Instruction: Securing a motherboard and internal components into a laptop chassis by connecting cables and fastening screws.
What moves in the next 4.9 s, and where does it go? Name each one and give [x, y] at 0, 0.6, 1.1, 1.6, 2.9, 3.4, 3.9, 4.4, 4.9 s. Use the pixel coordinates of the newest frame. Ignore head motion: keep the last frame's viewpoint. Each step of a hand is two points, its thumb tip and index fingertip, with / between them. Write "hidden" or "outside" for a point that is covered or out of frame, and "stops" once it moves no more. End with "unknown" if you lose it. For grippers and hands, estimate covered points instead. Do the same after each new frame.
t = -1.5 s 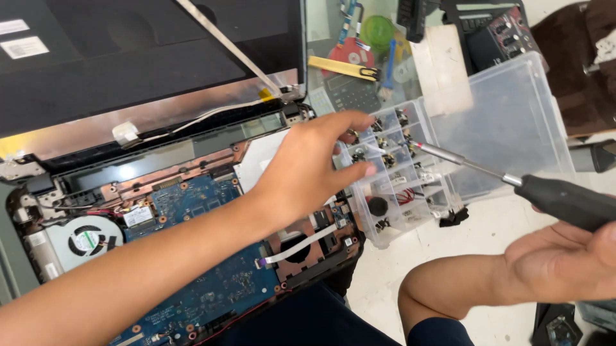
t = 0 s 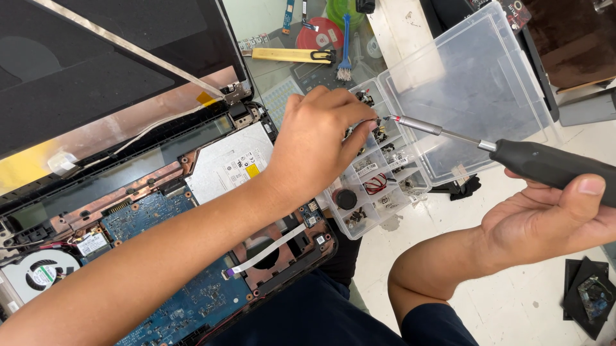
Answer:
black-handled screwdriver: [520, 156] [499, 167] hidden hidden [300, 281] [304, 253] [195, 160] [163, 154] [158, 157]
tiny screw: [382, 118] [367, 135] hidden hidden [143, 337] [148, 342] [135, 214] [121, 213] [117, 216]
left hand: [368, 124]/[369, 124] [365, 144]/[363, 139] [139, 292]/[149, 283] [101, 345]/[111, 328] [136, 345]/[137, 338] [156, 341]/[132, 340] [154, 319]/[101, 305] [143, 325]/[90, 311] [146, 322]/[93, 307]
right hand: [594, 179]/outside [566, 191]/[584, 170] unknown

